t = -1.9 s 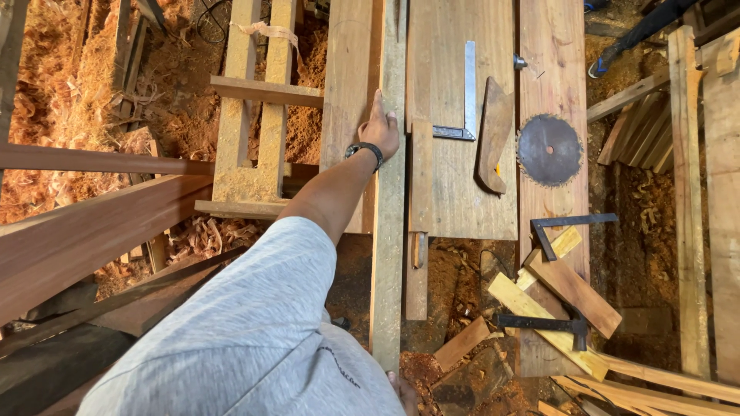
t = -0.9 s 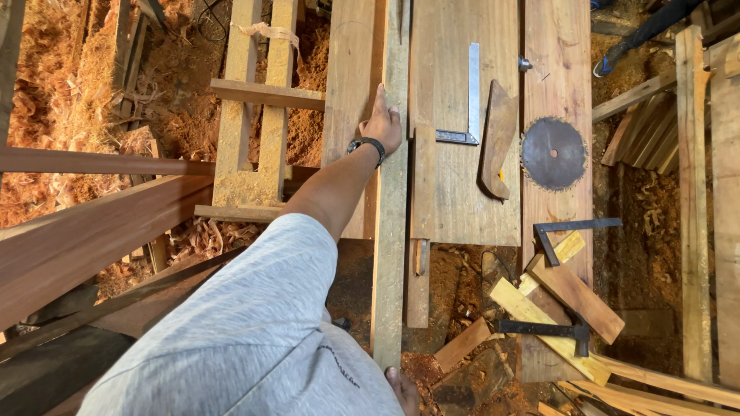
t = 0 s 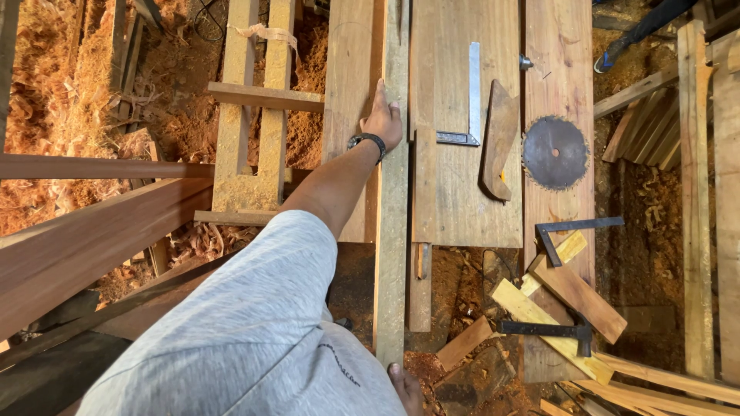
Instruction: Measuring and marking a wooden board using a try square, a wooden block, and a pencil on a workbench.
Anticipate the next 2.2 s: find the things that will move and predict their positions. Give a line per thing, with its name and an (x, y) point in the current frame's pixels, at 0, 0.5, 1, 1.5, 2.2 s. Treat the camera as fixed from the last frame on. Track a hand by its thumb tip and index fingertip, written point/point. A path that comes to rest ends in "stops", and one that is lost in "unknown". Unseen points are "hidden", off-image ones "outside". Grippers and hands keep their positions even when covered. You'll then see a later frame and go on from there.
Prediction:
left hand: (392, 105)/(379, 80) (393, 101)/(379, 76) (394, 96)/(379, 73) (394, 93)/(380, 69) (394, 88)/(380, 64)
right hand: (394, 362)/(396, 388) (394, 358)/(397, 385) (394, 353)/(396, 381) (394, 349)/(400, 377) (394, 346)/(399, 372)

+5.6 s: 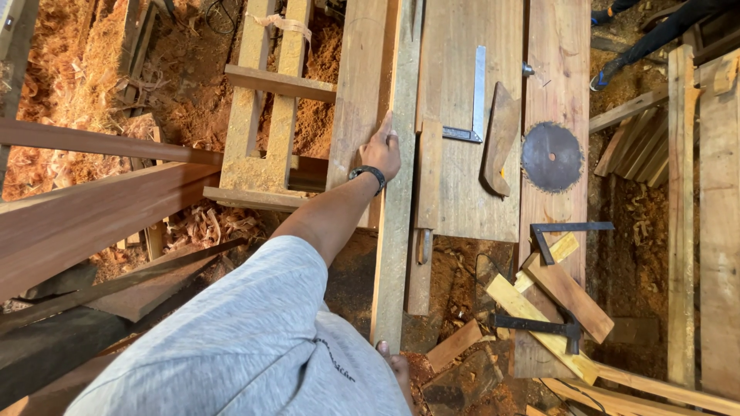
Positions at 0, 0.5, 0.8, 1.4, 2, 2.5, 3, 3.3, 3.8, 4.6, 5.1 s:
long narrow wooden board: (398, 180) (397, 179) (398, 177) (399, 172) (400, 167) (400, 164) (401, 161) (401, 159) (401, 156) stops
left hand: (393, 135)/(390, 112) (394, 131)/(391, 108) (395, 126)/(391, 105) (395, 121)/(391, 100) (396, 115)/(392, 95) (397, 111)/(393, 91) (397, 109)/(393, 89) (396, 108)/(393, 87) (397, 105)/(392, 84) (396, 100)/(393, 80) (397, 96)/(393, 77)

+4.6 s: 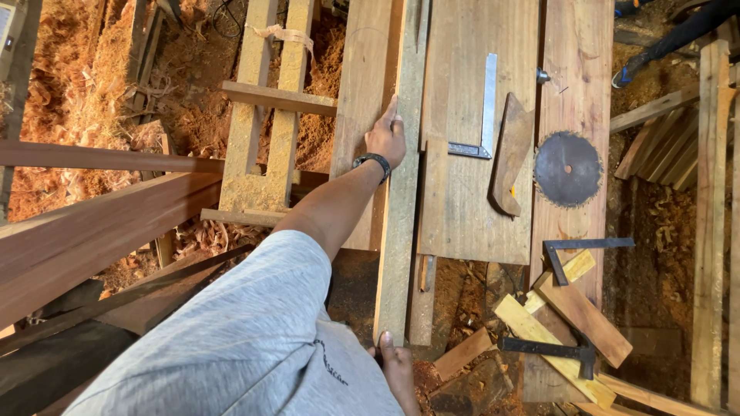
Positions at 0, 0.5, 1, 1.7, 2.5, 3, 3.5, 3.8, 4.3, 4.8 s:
long narrow wooden board: (402, 174) (402, 172) (402, 170) (403, 165) (404, 158) (403, 155) (404, 152) (405, 150) (405, 145) (404, 141)
left hand: (398, 117)/(395, 95) (399, 113)/(395, 92) (398, 110)/(396, 89) (399, 106)/(397, 84) (399, 98)/(396, 78) (400, 94)/(397, 73) (401, 90)/(397, 69) (401, 88)/(398, 67) (401, 83)/(399, 63) (402, 78)/(399, 58)
right hand: (384, 333)/(373, 364) (386, 329)/(365, 352) (386, 326)/(367, 350) (386, 320)/(367, 343) (387, 312)/(368, 336) (388, 307)/(369, 333) (388, 302)/(369, 329) (388, 299)/(370, 326) (390, 293)/(369, 321) (390, 288)/(370, 316)

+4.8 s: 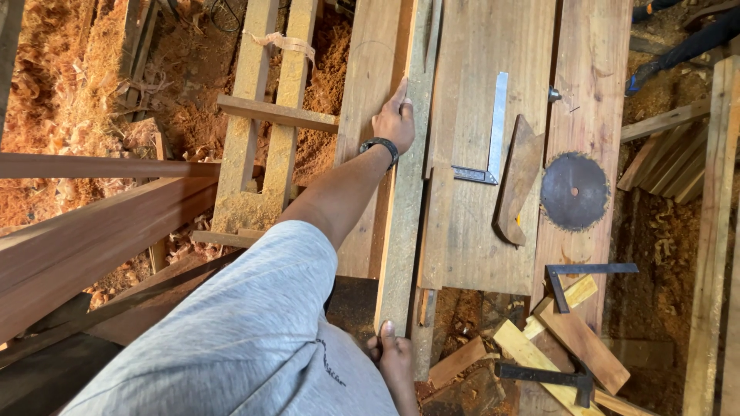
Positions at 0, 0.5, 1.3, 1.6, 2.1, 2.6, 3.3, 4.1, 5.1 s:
long narrow wooden board: (408, 168) (409, 162) (409, 153) (410, 151) (410, 146) (410, 149) (412, 165) (411, 150) (412, 132)
left hand: (408, 99)/(405, 77) (408, 95)/(405, 73) (408, 87)/(406, 65) (408, 84)/(406, 62) (409, 79)/(408, 58) (410, 83)/(406, 62) (402, 183)/(399, 158) (402, 172)/(400, 148) (403, 157)/(400, 134)
right hand: (388, 320)/(367, 348) (389, 314)/(368, 343) (390, 305)/(369, 333) (391, 303)/(369, 330) (391, 298)/(370, 325) (393, 296)/(372, 319) (395, 292)/(376, 312) (396, 283)/(376, 305) (398, 264)/(379, 285)

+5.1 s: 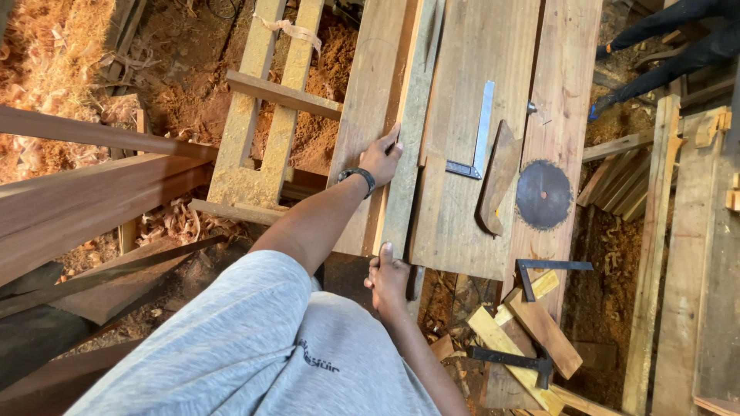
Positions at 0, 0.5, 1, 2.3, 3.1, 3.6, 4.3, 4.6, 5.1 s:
long narrow wooden board: (412, 122) (413, 118) (415, 115) (416, 103) (420, 90) (422, 84) (423, 77) (423, 73) (422, 71)
left hand: (401, 145)/(399, 125) (402, 139)/(401, 120) (402, 133)/(401, 113) (404, 118)/(403, 98) (410, 108)/(410, 86) (413, 100)/(412, 79) (414, 91)/(413, 70) (415, 87)/(413, 68) (409, 86)/(408, 68)
right hand: (390, 243)/(372, 262) (392, 237)/(373, 255) (393, 230)/(374, 246) (395, 212)/(377, 229) (398, 201)/(379, 217) (401, 194)/(381, 210) (402, 185)/(383, 201) (402, 181)/(383, 196) (403, 177)/(383, 192)

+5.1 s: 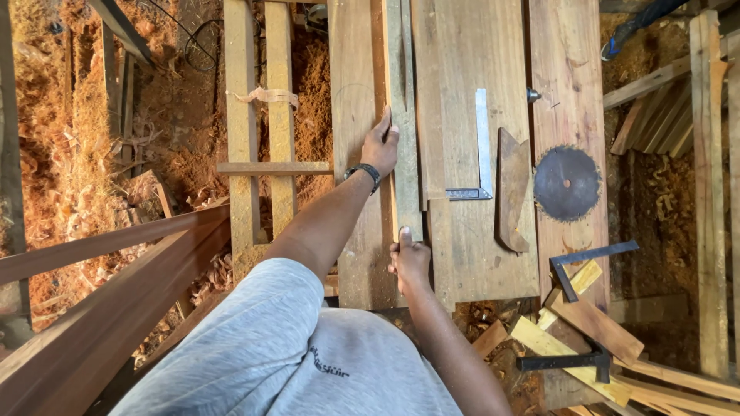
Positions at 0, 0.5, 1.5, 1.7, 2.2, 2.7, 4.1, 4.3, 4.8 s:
long narrow wooden board: (402, 113) (406, 127) (401, 199) (398, 197) (398, 194) (396, 189) (395, 160) (396, 158) (396, 152)
curved notched wooden push stick: (513, 190) (513, 190) (446, 303) (443, 294) (445, 289) (445, 282) (444, 251) (444, 246) (443, 239)
left hand: (394, 128)/(388, 108) (395, 130)/(390, 109) (396, 249)/(391, 199) (396, 249)/(391, 199) (395, 252)/(390, 201) (395, 250)/(390, 198) (394, 224)/(388, 174) (394, 221)/(387, 171) (394, 217)/(387, 166)
right hand: (408, 227)/(392, 247) (492, 236)/(510, 226) (457, 356)/(457, 329) (457, 337)/(454, 315) (459, 332)/(456, 311) (460, 321)/(456, 302) (458, 284)/(455, 264) (458, 279)/(455, 261) (458, 271)/(455, 252)

